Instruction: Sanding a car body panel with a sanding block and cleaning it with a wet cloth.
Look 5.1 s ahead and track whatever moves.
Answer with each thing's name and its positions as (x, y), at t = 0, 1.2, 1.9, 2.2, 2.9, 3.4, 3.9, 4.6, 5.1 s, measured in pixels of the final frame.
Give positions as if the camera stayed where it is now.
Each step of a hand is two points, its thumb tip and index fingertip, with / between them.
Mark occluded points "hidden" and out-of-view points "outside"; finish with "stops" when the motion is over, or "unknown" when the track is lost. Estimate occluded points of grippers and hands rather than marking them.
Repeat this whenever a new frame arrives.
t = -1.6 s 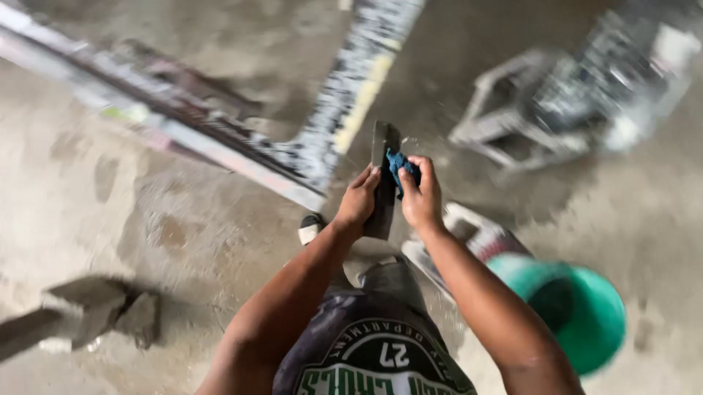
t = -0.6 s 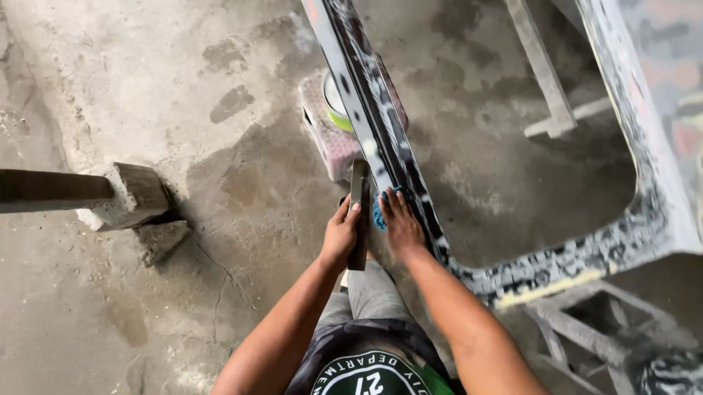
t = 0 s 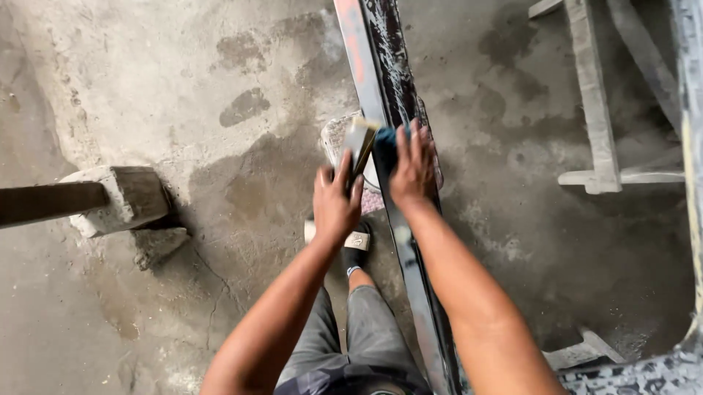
dark sanding block wrapped in sandpaper: (351, 165) outside outside (336, 5) (334, 15) (341, 23) outside outside outside
blue wet cloth: (395, 146) (384, 30) (372, 5) (374, 1) outside (379, 0) outside stops
left hand: (360, 180)/(347, 152) (343, 11)/outside outside (347, 31)/outside (339, 37)/outside (346, 48)/(345, 6) outside outside outside
right hand: (404, 158)/(399, 126) (393, 44)/(384, 4) (371, 20)/outside (361, 16)/outside (368, 23)/outside (372, 17)/outside (372, 14)/outside (367, 11)/outside (365, 10)/outside

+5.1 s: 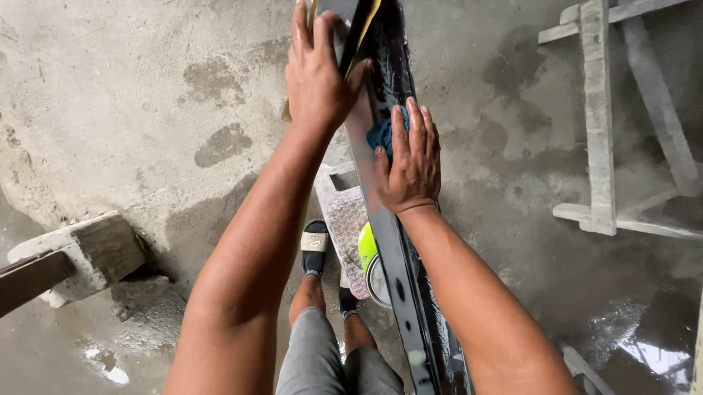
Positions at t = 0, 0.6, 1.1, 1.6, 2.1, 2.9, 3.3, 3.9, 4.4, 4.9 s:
dark sanding block wrapped in sandpaper: (338, 38) (342, 38) (353, 163) (353, 133) (342, 68) (361, 197) (336, 57) (330, 37) (320, 40) (328, 46)
blue wet cloth: (390, 132) (391, 131) (400, 127) (395, 131) (394, 132) (403, 191) (399, 194) (392, 170) stops
left hand: (364, 66)/(334, 18) (360, 53)/outside (369, 180)/(347, 138) (363, 145)/(343, 102) (360, 85)/(333, 33) (369, 211)/(355, 171) (343, 70)/(318, 23) (349, 47)/(320, 4) (351, 45)/(329, 6) (335, 60)/(320, 16)
right hand: (380, 146)/(400, 104) (382, 146)/(399, 104) (391, 144)/(401, 105) (392, 143)/(402, 104) (394, 142)/(405, 101) (388, 208)/(409, 168) (382, 209)/(405, 167) (367, 187)/(401, 138) (375, 190)/(403, 139) (375, 191)/(402, 140)

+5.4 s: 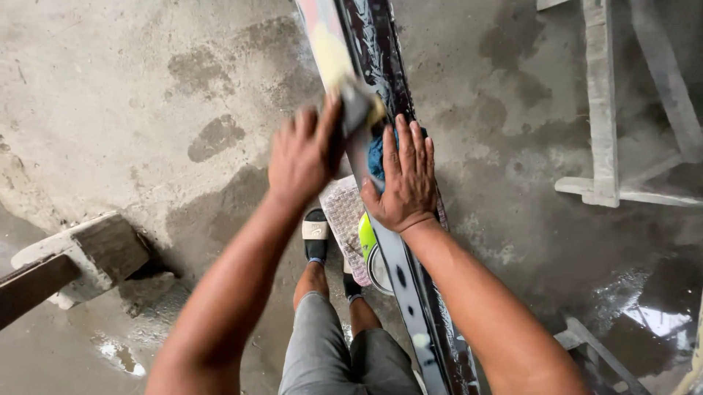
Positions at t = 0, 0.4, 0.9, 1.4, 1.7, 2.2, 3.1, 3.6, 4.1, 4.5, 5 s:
dark sanding block wrapped in sandpaper: (338, 123) (342, 138) (322, 45) (304, 22) (341, 153) (343, 152) (319, 30) (338, 129) (342, 162) (314, 18) (295, 12)
left hand: (339, 137)/(330, 93) (352, 149)/(334, 106) (337, 51)/(304, 2) (323, 14)/outside (351, 163)/(340, 120) (354, 166)/(340, 121) (330, 46)/outside (342, 137)/(336, 94) (348, 171)/(338, 129) (329, 31)/outside (318, 5)/outside

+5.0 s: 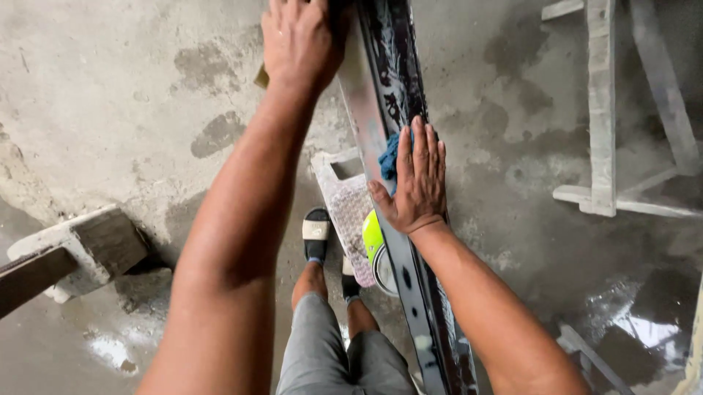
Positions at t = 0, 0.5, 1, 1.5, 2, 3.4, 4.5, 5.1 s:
dark sanding block wrapped in sandpaper: (319, 20) (345, 104) (335, 126) (107, 10) outside outside outside outside
blue wet cloth: (397, 157) (397, 160) (394, 157) (343, 38) outside outside outside outside
left hand: (341, 13)/outside (351, 114)/(342, 67) (337, 149)/(345, 102) (133, 27)/outside outside outside outside outside
right hand: (370, 180)/(408, 126) (371, 183)/(409, 129) (372, 179)/(403, 132) (312, 39)/outside outside outside outside outside

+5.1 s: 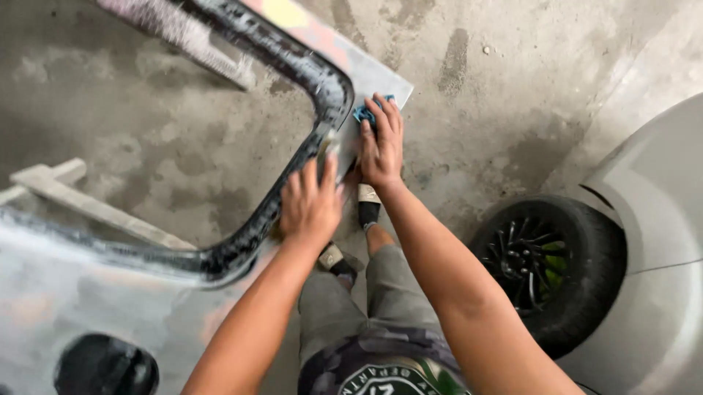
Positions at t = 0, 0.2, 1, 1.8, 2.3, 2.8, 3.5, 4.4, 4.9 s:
dark sanding block wrapped in sandpaper: (319, 176) (347, 126) (363, 111) (357, 120) (336, 167) (320, 222) (307, 226) (298, 236) (326, 194)
blue wet cloth: (371, 111) (388, 103) (386, 150) (379, 167) (369, 179) (392, 185) (400, 194) (375, 168) (402, 199)
left hand: (339, 190)/(330, 154) (362, 141)/(354, 103) (380, 123)/(376, 82) (371, 137)/(369, 96) (349, 175)/(347, 137) (325, 238)/(334, 204) (320, 236)/(335, 205) (305, 255)/(318, 221) (331, 200)/(347, 171)
right hand: (365, 124)/(368, 102) (389, 107)/(392, 91) (400, 146)/(396, 137) (398, 157)/(384, 150) (389, 165)/(373, 158) (416, 174)/(403, 165) (421, 187)/(408, 179) (376, 178)/(380, 158) (410, 197)/(413, 178)

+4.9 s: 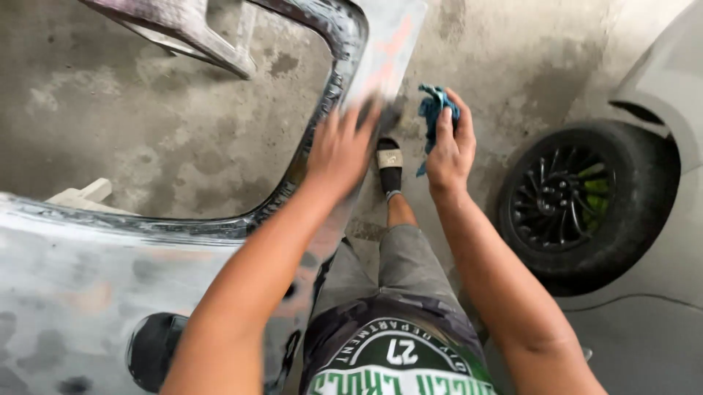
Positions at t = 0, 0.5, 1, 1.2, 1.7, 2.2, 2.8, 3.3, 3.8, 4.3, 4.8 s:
dark sanding block wrapped in sandpaper: (357, 132) (375, 57) (357, 154) (387, 54) (353, 160) (360, 110) (389, 45) (369, 104) (333, 166) (373, 50) (387, 64)
blue wet cloth: (437, 117) (434, 119) (442, 121) (441, 116) (445, 113) (459, 123) (452, 123) (436, 117) (441, 128) (441, 122) (445, 123)
left hand: (362, 139)/(375, 101) (393, 74)/(396, 32) (365, 166)/(372, 127) (406, 65)/(409, 21) (357, 179)/(374, 143) (377, 123)/(389, 83) (403, 64)/(410, 21) (380, 115)/(394, 72) (343, 177)/(349, 140) (381, 68)/(385, 23) (402, 73)/(408, 28)
right hand: (446, 112)/(445, 92) (443, 116)/(440, 100) (452, 119)/(448, 103) (448, 117)/(445, 101) (454, 110)/(449, 95) (468, 120)/(465, 102) (462, 121)/(459, 106) (446, 116)/(441, 100) (451, 124)/(445, 109) (452, 122)/(449, 106) (454, 123)/(450, 105)

